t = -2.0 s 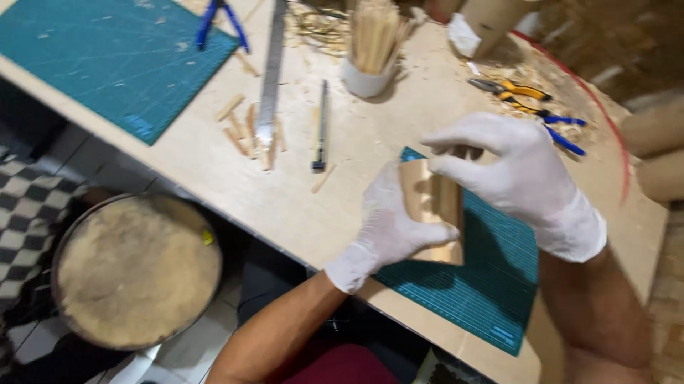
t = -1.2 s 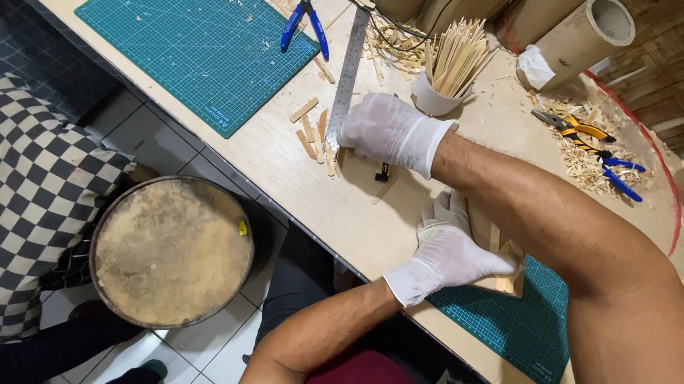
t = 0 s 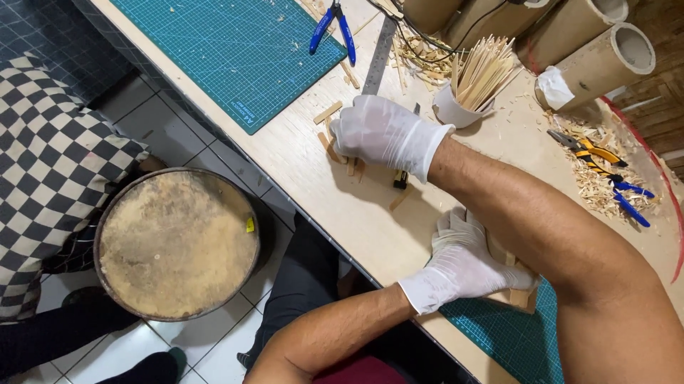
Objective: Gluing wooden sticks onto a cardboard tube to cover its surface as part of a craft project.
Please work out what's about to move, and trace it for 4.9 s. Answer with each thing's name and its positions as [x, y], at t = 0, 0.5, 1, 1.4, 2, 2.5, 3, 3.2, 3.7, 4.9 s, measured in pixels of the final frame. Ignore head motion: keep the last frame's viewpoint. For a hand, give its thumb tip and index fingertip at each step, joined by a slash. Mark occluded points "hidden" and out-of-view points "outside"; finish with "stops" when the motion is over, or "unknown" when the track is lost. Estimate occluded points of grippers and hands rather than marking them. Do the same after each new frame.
cardboard tube with glued wooden sticks: [507, 269] [512, 263] [511, 254] [517, 258] [516, 257] [516, 256] [515, 255] [518, 255] [523, 257] [525, 257]
short cut wooden stick piece: hidden [350, 149] [432, 166] [536, 238] [522, 241] [515, 246] [521, 241] [521, 241] [525, 241] [527, 240]
left hand: [536, 294]/[486, 214] [548, 288]/[487, 221] [540, 281]/[486, 215] [543, 284]/[505, 213] [551, 284]/[498, 201] [555, 282]/[490, 195] [551, 284]/[499, 202] [556, 286]/[506, 204] [560, 285]/[513, 206] [556, 286]/[504, 194]
right hand: [342, 135]/[347, 135] [347, 131]/[329, 113] [434, 148]/[428, 138] [538, 217]/[541, 201] [521, 228]/[521, 215] [515, 234]/[517, 222] [561, 224]/[554, 216] [557, 243]/[552, 231] [530, 240]/[533, 217] [534, 255]/[539, 221]

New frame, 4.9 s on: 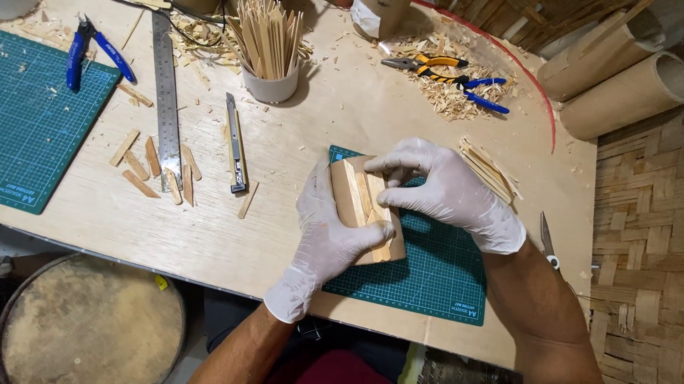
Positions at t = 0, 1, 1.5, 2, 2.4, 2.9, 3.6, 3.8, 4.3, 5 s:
left hand: [396, 228]/[332, 154] [391, 232]/[336, 143] [393, 232]/[323, 146] [386, 228]/[333, 154] [386, 227]/[325, 155] [386, 227]/[327, 154] [387, 228]/[352, 150] [388, 231]/[356, 154] [389, 232]/[347, 148] [387, 218]/[337, 149]
right hand: [379, 202]/[371, 167] [379, 201]/[377, 160] [379, 200]/[375, 158] [394, 175]/[387, 167] [380, 187]/[368, 185] [380, 186]/[367, 200] [383, 191]/[363, 204] [379, 195]/[363, 201] [400, 217]/[398, 196] [336, 300]/[369, 210]

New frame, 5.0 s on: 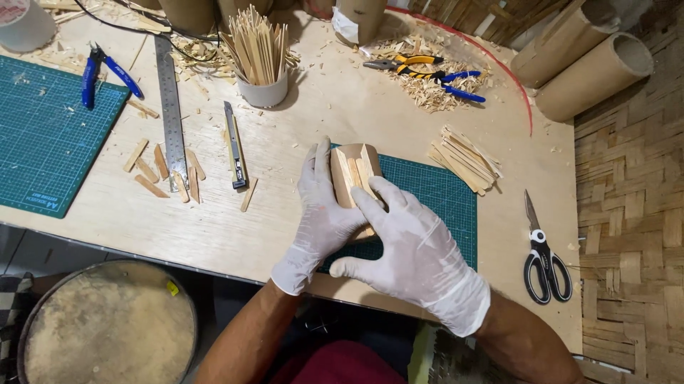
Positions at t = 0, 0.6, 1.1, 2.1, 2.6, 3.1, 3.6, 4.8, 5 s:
left hand: [374, 199]/[324, 140] [376, 238]/[323, 149] [373, 263]/[321, 151] [366, 262]/[331, 152] [361, 228]/[337, 149] [357, 212]/[338, 147] [357, 213]/[339, 148] [359, 223]/[368, 166] [361, 221]/[362, 163]
right hand: [330, 271]/[355, 188] [330, 268]/[358, 192] [382, 248]/[361, 191] [387, 205]/[386, 179] [379, 211]/[381, 179] [378, 208]/[381, 182] [378, 208]/[381, 182] [370, 232]/[375, 203] [367, 229]/[377, 188]

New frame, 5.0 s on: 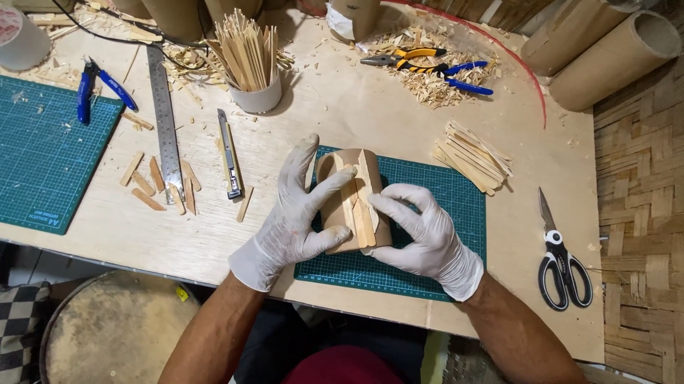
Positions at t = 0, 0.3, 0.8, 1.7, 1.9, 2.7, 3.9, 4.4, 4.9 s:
left hand: [353, 234]/[352, 172] [349, 238]/[349, 183] [350, 236]/[351, 188] [350, 234]/[351, 181] [351, 236]/[355, 182] [346, 237]/[355, 185] [334, 244]/[360, 187] [339, 244]/[360, 185] [341, 244]/[361, 185]
right hand: [363, 239]/[370, 197] [360, 241]/[364, 193] [360, 242]/[362, 195] [359, 241]/[360, 193] [360, 241]/[360, 192] [365, 243]/[366, 210] [363, 241]/[360, 223] stops

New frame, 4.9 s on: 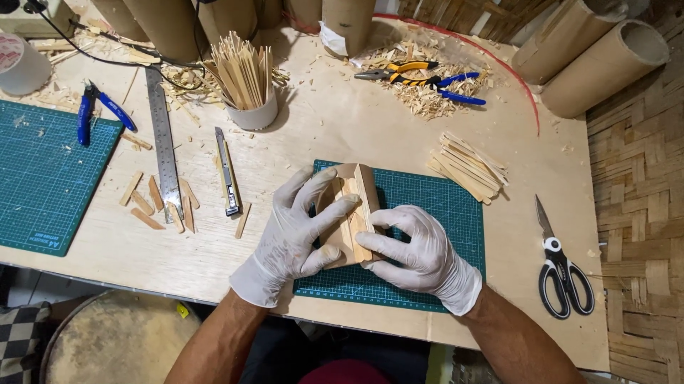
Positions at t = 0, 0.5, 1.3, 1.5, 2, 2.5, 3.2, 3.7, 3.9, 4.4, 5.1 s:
left hand: [337, 261]/[356, 201] [356, 260]/[353, 200] [367, 248]/[349, 202] [367, 247]/[349, 202] [369, 246]/[352, 202] [366, 249]/[348, 202] stops
right hand: [359, 257]/[354, 238] [357, 258]/[351, 238] [352, 273]/[352, 235] [352, 264]/[352, 234] [359, 261]/[356, 238] [363, 258]/[370, 204] [349, 267]/[356, 209] [341, 279]/[351, 207] [339, 278]/[351, 207] [339, 277]/[352, 207] [347, 272]/[351, 205]

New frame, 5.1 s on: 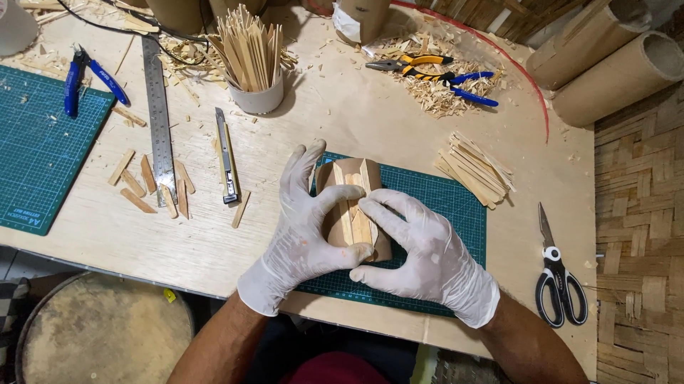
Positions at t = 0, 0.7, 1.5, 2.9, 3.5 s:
left hand: [372, 249]/[360, 191] [372, 249]/[364, 189] [371, 252]/[364, 190] [361, 252]/[342, 164] [353, 241]/[331, 163]
right hand: [351, 270]/[360, 202] [349, 268]/[361, 205] [339, 291]/[334, 216] [375, 284]/[379, 178] [359, 258]/[385, 208]

